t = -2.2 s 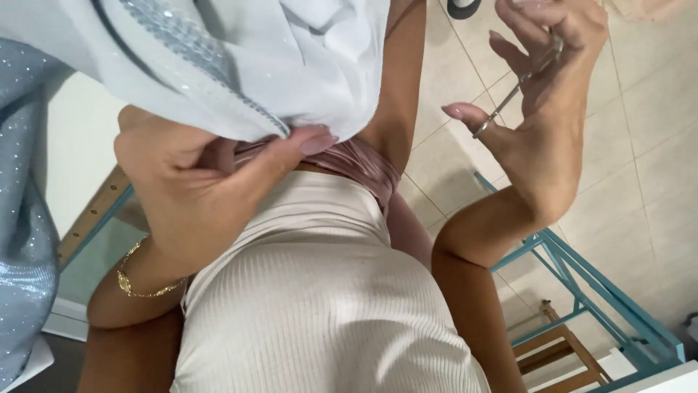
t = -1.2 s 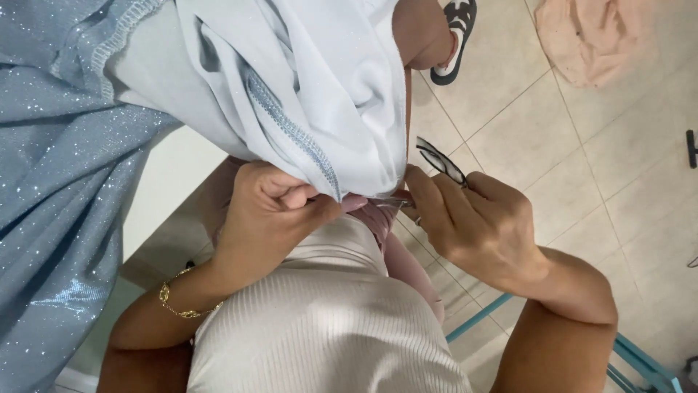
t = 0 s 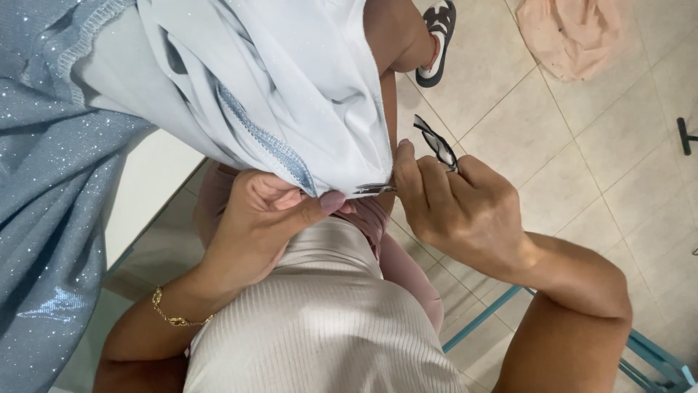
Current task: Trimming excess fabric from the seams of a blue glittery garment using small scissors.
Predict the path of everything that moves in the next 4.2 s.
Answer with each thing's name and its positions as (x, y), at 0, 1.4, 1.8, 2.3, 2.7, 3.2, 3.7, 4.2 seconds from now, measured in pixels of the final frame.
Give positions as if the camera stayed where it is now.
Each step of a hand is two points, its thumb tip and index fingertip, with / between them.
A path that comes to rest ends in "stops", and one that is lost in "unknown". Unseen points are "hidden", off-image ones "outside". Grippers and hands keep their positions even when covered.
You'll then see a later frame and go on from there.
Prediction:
small metal scissors: (387, 189) (417, 191) (366, 232) (367, 228) (367, 230) (369, 229) (362, 232) (368, 232)
left hand: (342, 202)/(306, 221) (348, 205)/(264, 222) (344, 198)/(278, 218) (342, 195)/(283, 213) (337, 196)/(277, 218) (339, 197)/(279, 220) (338, 195)/(282, 225) (354, 201)/(297, 226)
right hand: (411, 160)/(407, 148) (383, 186)/(410, 177) (345, 294)/(330, 251) (350, 289)/(327, 249) (350, 292)/(325, 252) (356, 295)/(328, 254) (346, 296)/(325, 250) (355, 297)/(326, 255)

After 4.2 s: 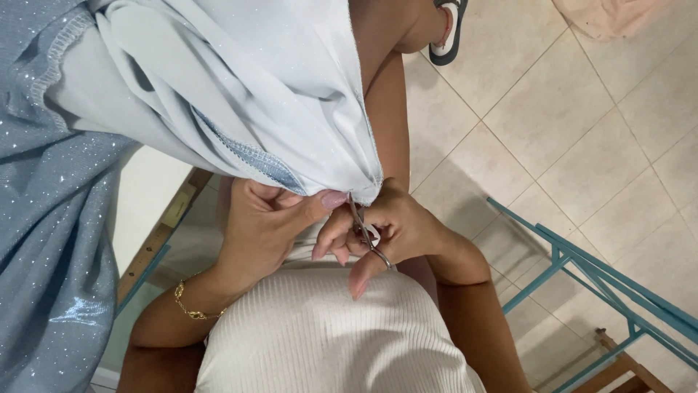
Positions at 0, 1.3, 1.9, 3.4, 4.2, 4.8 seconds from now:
small metal scissors: (363, 229) (367, 231) (365, 231) (376, 233) (374, 234) (444, 230)
left hand: (343, 200)/(287, 228) (344, 199)/(286, 231) (344, 199)/(290, 224) (344, 199)/(279, 230) (344, 198)/(274, 219) (347, 194)/(267, 223)
right hand: (351, 296)/(322, 254) (356, 301)/(322, 260) (357, 301)/(321, 260) (371, 301)/(331, 264) (367, 299)/(329, 263) (382, 260)/(378, 232)

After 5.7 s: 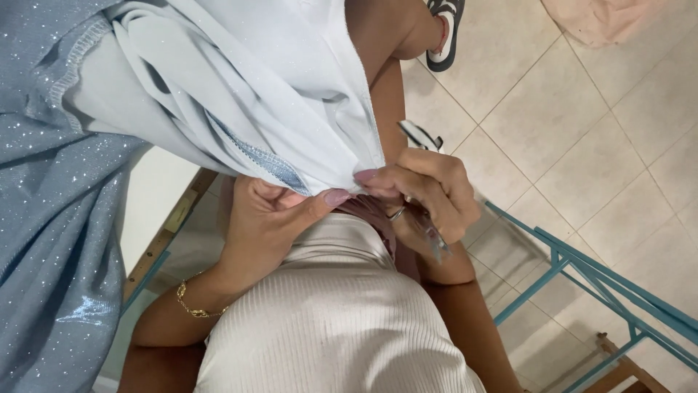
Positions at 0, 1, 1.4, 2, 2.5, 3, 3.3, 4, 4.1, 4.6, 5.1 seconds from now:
small metal scissors: (425, 229) (427, 238) (404, 236) (431, 200) (432, 164) (442, 171) (447, 171) (391, 219) (387, 209) stops
left hand: (344, 196)/(271, 217) (345, 197)/(262, 219) (341, 196)/(263, 222) (350, 197)/(330, 178) (336, 182)/(314, 169) (340, 181)/(336, 170) (333, 178)/(333, 174) (347, 185)/(344, 181) (346, 186)/(342, 185) (338, 190)/(339, 184) (342, 189)/(342, 191)
right hand: (411, 169)/(370, 170) (401, 181)/(383, 173) (399, 170)/(373, 167) (376, 179)/(372, 168) (368, 145)/(364, 146) (375, 148)/(369, 150) (384, 148)/(378, 142) (359, 247)/(379, 201) (362, 239)/(387, 217) (358, 235)/(359, 200) (361, 242)/(404, 231)

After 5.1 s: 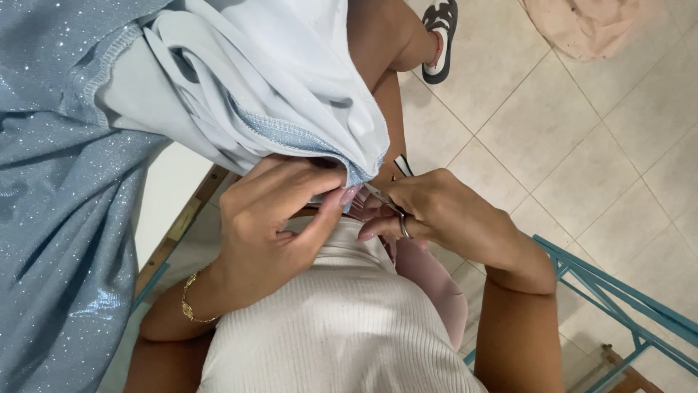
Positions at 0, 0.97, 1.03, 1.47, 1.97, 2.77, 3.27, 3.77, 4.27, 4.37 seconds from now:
blue glittery garment with pale lining: (185, 106) (313, 54) (306, 52) (245, 57) (217, 111) (192, 112) stops
small metal scissors: (388, 203) (409, 167) (396, 169) (389, 167) (433, 173) (370, 206) (371, 205) (372, 202) (376, 201) (382, 201)
right hand: (364, 238)/(405, 226) (360, 194)/(362, 152) (355, 192)/(362, 158) (353, 188)/(351, 163) (379, 169)/(381, 147) (342, 242)/(375, 213) (342, 242)/(374, 221) (342, 239)/(370, 222) (345, 235)/(378, 221) (355, 237)/(370, 205)

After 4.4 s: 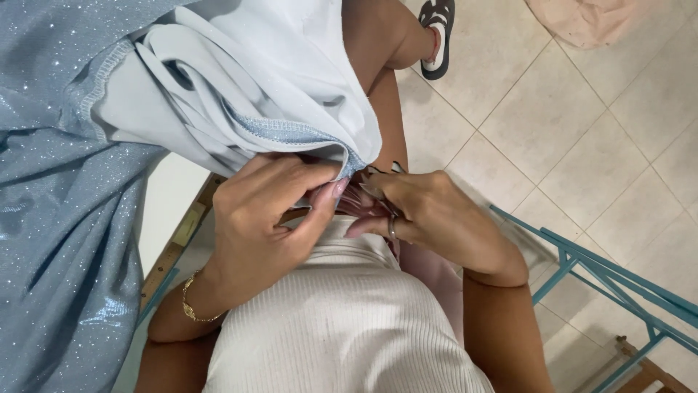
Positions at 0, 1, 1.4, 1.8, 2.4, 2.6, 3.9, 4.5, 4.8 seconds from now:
small metal scissors: (378, 196) (434, 200) (365, 204) (367, 201) (443, 194) (411, 172) (365, 204) (369, 201) (372, 201)
left hand: (335, 179)/(338, 176) (336, 175)/(334, 169) (332, 179)/(332, 171) (335, 180)/(335, 173) (331, 181)/(332, 175) (330, 183)/(326, 179) (328, 179)/(324, 186) stops
right hand: (353, 234)/(366, 201) (368, 233)/(386, 202) (337, 245)/(369, 219) (339, 241)/(366, 218) (367, 202)/(377, 171) (350, 172)/(352, 161) (341, 249)/(359, 216) (345, 235)/(358, 209) (349, 238)/(361, 210)

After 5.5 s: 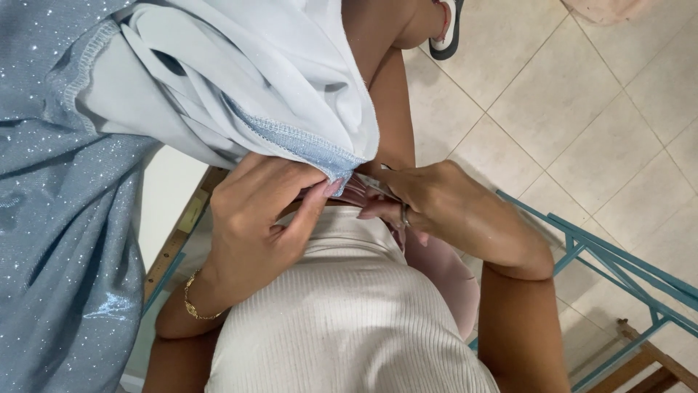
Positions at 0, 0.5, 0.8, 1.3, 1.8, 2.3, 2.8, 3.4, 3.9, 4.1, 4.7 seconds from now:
small metal scissors: (386, 191) (411, 154) (415, 172) (421, 182) (390, 214) (374, 189) (372, 189) (372, 188) (374, 186) (376, 185) (407, 136)
left hand: (328, 175)/(326, 185) (314, 182)/(318, 177) (335, 199)/(321, 180) (340, 172)/(318, 176) (334, 167)/(324, 182) (328, 171)/(321, 181) (328, 172)/(325, 177) (330, 175)/(327, 182) (327, 177)/(326, 185) (328, 176)/(329, 180) (307, 167)/(304, 177)
right hand: (367, 220)/(376, 201) (350, 160)/(352, 156) (355, 170)/(355, 165) (367, 164)/(365, 158) (361, 252)/(394, 216) (353, 229)/(369, 197) (352, 229)/(366, 195) (352, 230)/(367, 198) (354, 223)/(370, 201) (357, 221)/(385, 207) (340, 156)/(353, 147)

